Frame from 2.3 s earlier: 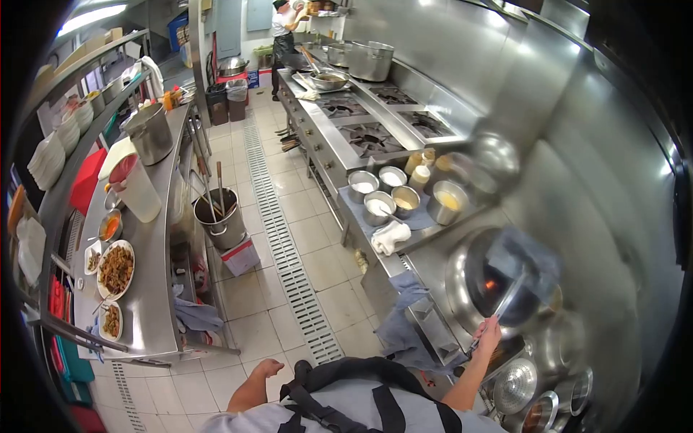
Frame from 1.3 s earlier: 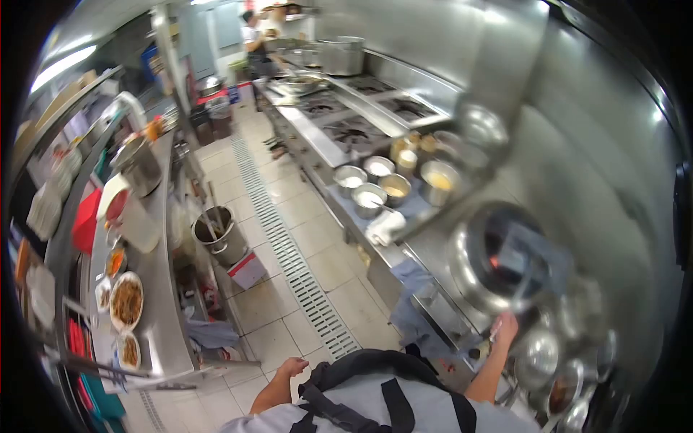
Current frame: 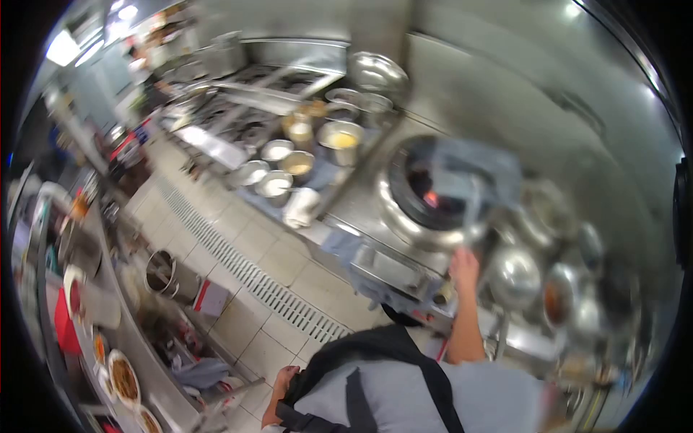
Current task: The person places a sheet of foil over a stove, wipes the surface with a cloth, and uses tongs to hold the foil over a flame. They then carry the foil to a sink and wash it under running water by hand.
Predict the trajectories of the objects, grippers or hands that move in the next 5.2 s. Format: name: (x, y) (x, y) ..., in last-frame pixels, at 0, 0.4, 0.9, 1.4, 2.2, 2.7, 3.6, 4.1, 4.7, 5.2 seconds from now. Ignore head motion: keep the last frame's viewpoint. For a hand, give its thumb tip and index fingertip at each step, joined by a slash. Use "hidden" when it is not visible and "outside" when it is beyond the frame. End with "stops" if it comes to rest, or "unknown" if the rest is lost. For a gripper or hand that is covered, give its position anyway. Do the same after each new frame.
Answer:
sooty foil sheet: (476, 173) (471, 174) (458, 174) (453, 173) (365, 93) (245, 102) (196, 78) (187, 66) (158, 69) (145, 73)
long metal tongs: (470, 227) (464, 228) (457, 222) (455, 221) (364, 168) (239, 163) (180, 106) (170, 91) (142, 89) (132, 89)
left hand: (297, 367)/(298, 368) (297, 365)/(296, 368) (297, 364)/(296, 365) (299, 363)/(298, 365) (277, 385)/(280, 388) (261, 386)/(265, 386) (172, 246)/(176, 247) (135, 180)/(138, 181) (118, 170)/(121, 172) (110, 150)/(112, 151)
right hand: (461, 247)/(457, 252) (456, 246)/(452, 254) (451, 240)/(446, 248) (449, 240)/(445, 248) (365, 187)/(361, 197) (245, 176)/(245, 186) (181, 112)/(182, 118) (171, 96)/(171, 101) (143, 92)/(143, 95) (133, 92)/(133, 95)

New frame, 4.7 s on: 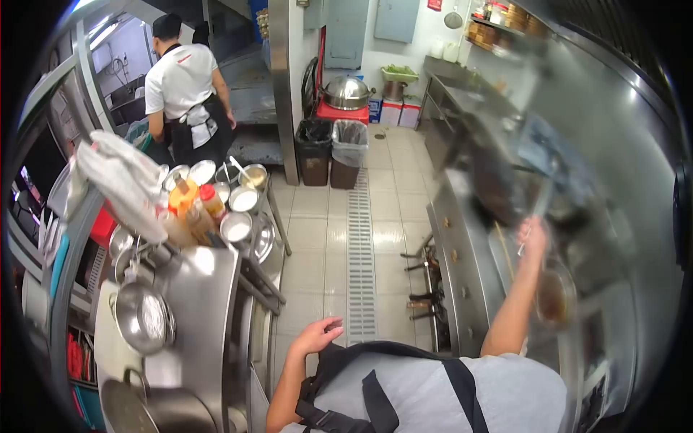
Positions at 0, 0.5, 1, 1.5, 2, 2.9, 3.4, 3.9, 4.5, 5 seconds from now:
sooty foil sheet: (556, 160) (493, 96) (464, 78) (461, 71) (457, 87) (456, 105) stops
long metal tongs: (539, 206) (469, 108) (446, 81) (450, 69) (451, 78) (446, 67) (415, 58) (391, 78) (392, 83) (386, 83)
left hand: (341, 328)/(341, 319) (340, 173)/(339, 172) (360, 111)/(358, 112) (397, 79)/(396, 81) (408, 69)/(406, 71) (449, 67)/(449, 71) (417, 61)/(415, 62) (394, 80)/(391, 81) (396, 84)/(392, 86) (389, 85)/(387, 86)
right hand: (536, 213)/(528, 218) (467, 113)/(463, 118) (444, 81)/(441, 84) (449, 69)/(447, 72) (450, 77)/(449, 79) (446, 67)/(444, 70) (483, 89)/(480, 91) (484, 76)/(485, 76) (476, 68)/(477, 69) (479, 72)/(480, 72)

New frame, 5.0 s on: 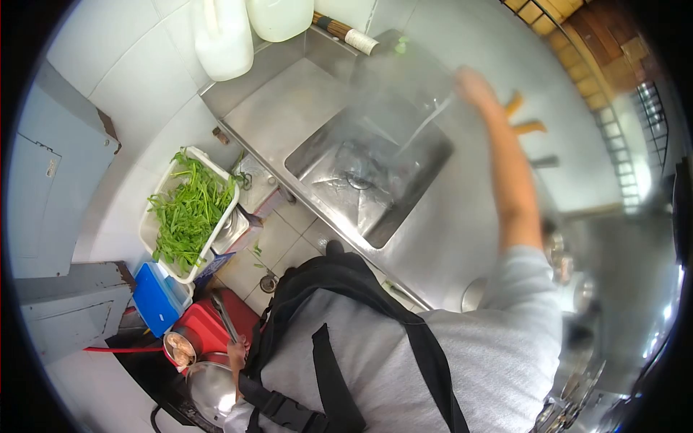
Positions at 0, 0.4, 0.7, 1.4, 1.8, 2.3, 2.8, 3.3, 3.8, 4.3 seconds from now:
sooty foil sheet: (374, 168) (374, 168) (374, 168) (374, 168) (374, 168) (361, 167) (360, 172) (361, 158) (379, 162) (379, 151)
long metal tongs: (231, 328) (218, 315) (239, 281) (369, 214) (411, 191) (391, 214) (388, 223) (394, 210) (394, 216) (388, 196)
left hand: (242, 330)/(241, 333) (228, 322)/(225, 323) (241, 298)/(238, 296) (369, 239)/(373, 238) (270, 267)/(264, 263) (223, 270)/(222, 274) (247, 238)/(246, 236) (242, 252)/(241, 253) (245, 246)/(242, 244) (240, 249)/(239, 247)
right hand: (457, 82)/(458, 78) (450, 177)/(452, 171) (375, 295)/(374, 292) (382, 260)/(375, 236) (402, 181)/(401, 193) (385, 208)/(385, 217) (391, 210)/(385, 218) (394, 204)/(388, 212) (384, 221)/(380, 231) (378, 221)/(385, 229)

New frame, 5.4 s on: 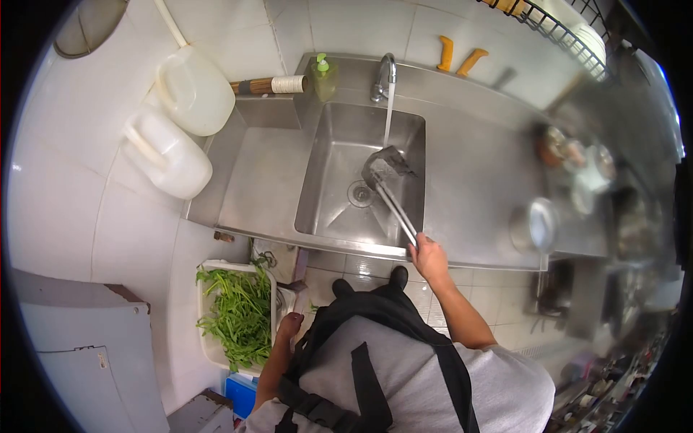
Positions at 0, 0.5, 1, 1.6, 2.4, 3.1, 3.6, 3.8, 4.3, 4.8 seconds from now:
sooty foil sheet: (387, 167) (370, 164) (362, 207) (356, 209) (389, 181) (396, 161) (391, 158) (386, 165) (377, 171) (382, 157)
long metal tongs: (400, 216) (394, 204) (398, 246) (385, 221) (411, 211) (419, 188) (422, 184) (420, 190) (425, 196) (426, 188)
chrome gooseneck faucet: (389, 62) (389, 62) (389, 62) (389, 62) (392, 70) (371, 63) stops
left hand: (302, 314)/(301, 314) (300, 317)/(298, 319) (299, 317)/(296, 319) (301, 318)/(299, 320) (419, 71)/(422, 58) (376, 77)/(384, 71) (349, 161)/(348, 154) (339, 203)/(338, 198) (329, 202)/(329, 199) (327, 192)/(327, 189)
right hand: (413, 243)/(421, 239) (410, 220)/(417, 211) (410, 260)/(417, 267) (381, 220)/(386, 229) (411, 219)/(416, 227) (424, 202)/(428, 211) (426, 193)/(427, 201) (428, 202)/(430, 209) (439, 209)/(432, 215) (438, 197)/(429, 203)

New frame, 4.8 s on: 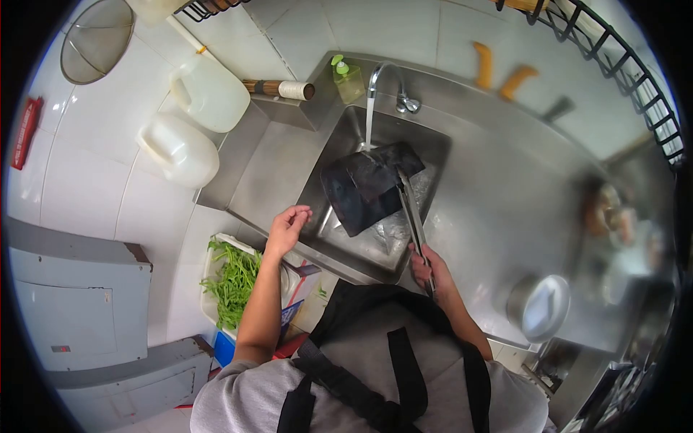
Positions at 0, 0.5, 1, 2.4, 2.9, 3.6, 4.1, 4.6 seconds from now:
sooty foil sheet: (370, 185) (380, 183) (393, 179) (383, 196) (376, 202) (377, 207) (380, 202) (383, 197)
long metal tongs: (415, 228) (414, 227) (415, 231) (390, 231) (391, 232) (485, 275) (479, 272) (479, 257)
left hand: (305, 211)/(309, 206) (355, 163)/(353, 170) (361, 146)/(359, 154) (373, 136)/(369, 131) (356, 136)/(353, 132) (372, 194)/(372, 165) (384, 192)/(361, 168) (369, 178)/(369, 166)
right hand: (424, 243)/(413, 247) (424, 238)/(411, 241) (428, 233)/(414, 235) (393, 249)/(401, 253) (394, 250)/(403, 255) (468, 300)/(476, 290) (466, 301)/(479, 293) (464, 287)/(496, 280)

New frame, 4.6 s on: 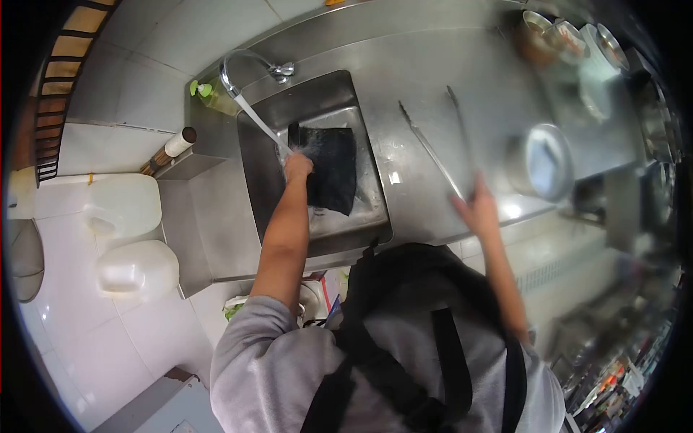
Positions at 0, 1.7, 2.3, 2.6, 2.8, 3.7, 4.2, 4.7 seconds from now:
sooty foil sheet: (326, 167) (334, 169) (328, 151) (326, 144) (319, 154) (328, 155) (323, 146) (319, 144)
long metal tongs: (450, 157) (466, 159) stops
blue sponge: (545, 162) hidden (547, 167) (542, 174) (546, 177) (540, 181) (536, 183) (542, 180)
left hand: (303, 159)/(296, 149) (321, 204)/(325, 204) (293, 166)/(296, 169) (315, 179)/(308, 180) (313, 199)/(302, 197) (305, 179)/(299, 180) (291, 158)/(283, 158) (285, 150)/(281, 147)
right hand: (455, 196)/(481, 168) (542, 142)/(544, 139) (563, 142)/(564, 137) (535, 148)/(544, 148) (528, 155)/(532, 148) (529, 173)/(528, 165) (528, 158)/(531, 151) (531, 145)/(528, 148)

